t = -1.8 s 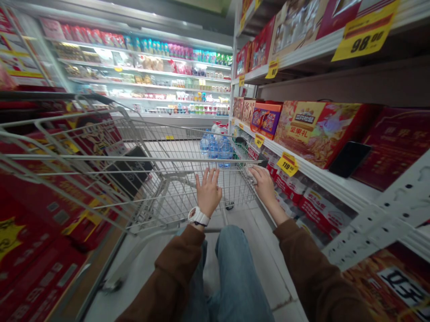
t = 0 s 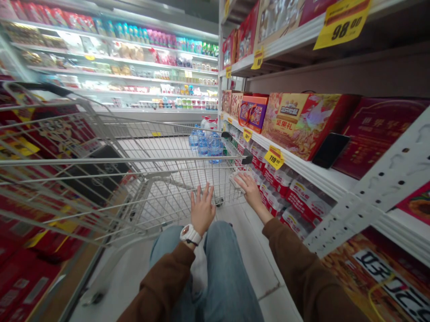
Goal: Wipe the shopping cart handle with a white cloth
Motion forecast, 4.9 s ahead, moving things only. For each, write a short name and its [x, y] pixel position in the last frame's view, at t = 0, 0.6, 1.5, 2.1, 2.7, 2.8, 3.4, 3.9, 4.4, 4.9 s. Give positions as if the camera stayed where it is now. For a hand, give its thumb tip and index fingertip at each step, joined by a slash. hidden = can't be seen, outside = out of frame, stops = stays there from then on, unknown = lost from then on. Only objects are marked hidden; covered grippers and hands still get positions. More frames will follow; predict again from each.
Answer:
white cloth: [239, 180] [237, 180] [235, 181] [235, 175] [230, 176] [231, 178] [228, 184] [229, 179] [223, 177] [223, 178]
metal wire shopping cart: [141, 175] [142, 176] [138, 181] [137, 182] [135, 183] [135, 182] [135, 184] [133, 185] stops
right hand: [248, 190]/[234, 179] [247, 190]/[233, 179] [245, 191]/[230, 179] [244, 189]/[231, 175] [240, 189]/[226, 175] [238, 191]/[224, 178] [237, 194]/[223, 182] [238, 191]/[224, 179] [232, 190]/[218, 177] [232, 190]/[218, 177]

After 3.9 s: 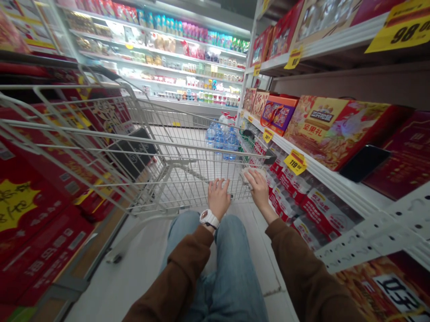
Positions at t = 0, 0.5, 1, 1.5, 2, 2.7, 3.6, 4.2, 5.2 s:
white cloth: [249, 175] [245, 172] [244, 173] [240, 171] [237, 172] [232, 169] [229, 167] [229, 168] [229, 176]
left hand: [226, 193]/[229, 180] [226, 193]/[230, 180] [226, 194]/[229, 181] [225, 195]/[229, 182] [209, 195]/[211, 181] [209, 192]/[210, 178] [213, 195]/[213, 178] [214, 197]/[215, 179] [218, 198]/[218, 179]
right hand: [256, 188]/[245, 174] [251, 186]/[240, 171] [251, 186]/[240, 171] [248, 185]/[235, 171] [246, 187]/[232, 173] [239, 182]/[228, 169] [238, 182]/[225, 167] [237, 181]/[225, 166] [237, 188]/[224, 172]

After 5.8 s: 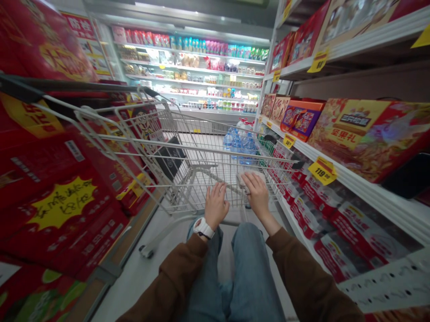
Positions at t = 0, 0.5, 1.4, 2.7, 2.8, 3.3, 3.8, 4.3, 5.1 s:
white cloth: [247, 179] [244, 182] [238, 171] [232, 172] [233, 179] [230, 171] [243, 185] [248, 189] [253, 189]
metal wire shopping cart: [198, 165] [199, 164] [201, 164] [200, 166] [200, 165] [201, 165] [202, 164] [204, 162] [212, 164]
left hand: [225, 200]/[227, 185] [207, 199]/[208, 182] [210, 198]/[211, 182] [214, 201]/[214, 183] [214, 201]/[214, 183] [215, 202]/[215, 183] [215, 202]/[215, 183] [215, 203]/[216, 182] [219, 203]/[222, 181]
right hand: [253, 192]/[241, 176] [252, 194]/[240, 178] [244, 184]/[232, 170] [239, 186]/[227, 171] [239, 192]/[228, 177] [238, 184]/[224, 170] [250, 198]/[238, 183] [256, 195]/[245, 180] [261, 198]/[250, 183]

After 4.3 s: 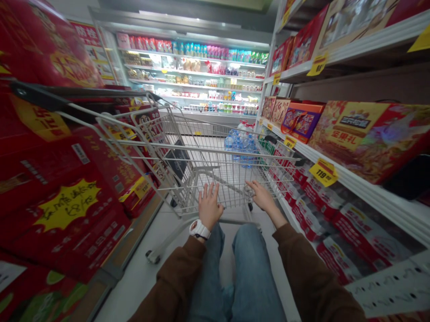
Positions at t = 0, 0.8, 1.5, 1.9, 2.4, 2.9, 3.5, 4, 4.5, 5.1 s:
white cloth: [249, 191] [255, 191] [263, 181] [257, 178] [255, 174] [253, 172] [253, 174] [253, 177] [249, 183] [250, 183]
metal wire shopping cart: [206, 165] [214, 166] [224, 161] [226, 160] [226, 161] [228, 162] [229, 164] [231, 164] stops
left hand: [217, 205]/[218, 184] [221, 205]/[223, 183] [232, 199]/[235, 180] [234, 201]/[237, 181] [234, 202]/[237, 182] [234, 203]/[238, 183] [235, 204]/[238, 183] [223, 200]/[226, 185] [222, 201]/[225, 184] [226, 201]/[228, 185]
right hand: [258, 197]/[247, 182] [263, 200]/[252, 185] [273, 197]/[258, 178] [262, 191]/[251, 174] [261, 186]/[249, 170] [261, 185]/[248, 169] [258, 185]/[246, 170] [260, 190]/[247, 173] [255, 195]/[242, 180] [257, 197]/[244, 180]

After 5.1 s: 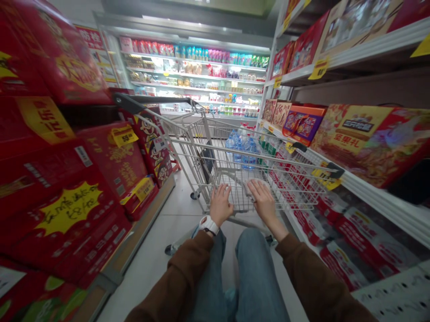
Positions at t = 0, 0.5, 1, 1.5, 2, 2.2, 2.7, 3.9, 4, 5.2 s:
white cloth: [253, 186] [252, 186] [252, 183] [245, 175] [244, 173] [242, 180] [243, 173] [239, 179] [240, 182] [231, 174]
metal wire shopping cart: [236, 166] [239, 166] [240, 166] [241, 166] [242, 164] [243, 165] [245, 165] stops
left hand: [229, 204]/[231, 187] [232, 204]/[234, 187] [232, 205]/[236, 187] [220, 202]/[226, 183] [216, 200]/[217, 182] [214, 200]/[218, 182] [218, 202]/[221, 184] [220, 205]/[223, 185] [220, 205]/[223, 185] [211, 202]/[215, 183]
right hand: [260, 200]/[247, 183] [257, 198]/[244, 185] [257, 193]/[244, 179] [250, 186]/[236, 173] [248, 184]/[234, 172] [245, 190]/[233, 179] [246, 183]/[233, 171] [241, 188]/[229, 177] [242, 192]/[230, 181] [233, 183]/[220, 170]

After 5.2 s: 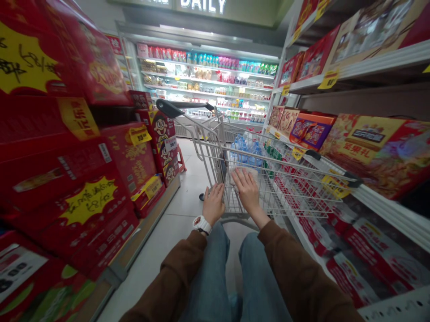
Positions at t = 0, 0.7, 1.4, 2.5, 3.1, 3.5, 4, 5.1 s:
white cloth: [242, 176] [238, 175] [243, 185] [278, 171] [278, 168] [272, 169] [254, 159] [227, 154]
left hand: [220, 202]/[225, 185] [223, 205]/[225, 186] [212, 197]/[217, 181] [211, 172]/[219, 156] [222, 170]/[227, 156] [221, 172]/[225, 158] [223, 176]/[227, 158] [202, 170]/[205, 147]
right hand: [243, 185]/[231, 172] [241, 186]/[230, 172] [249, 200]/[234, 183] [277, 185]/[272, 166] [279, 182]/[273, 162] [276, 181]/[269, 162] [260, 177]/[247, 157] [226, 164]/[215, 153]

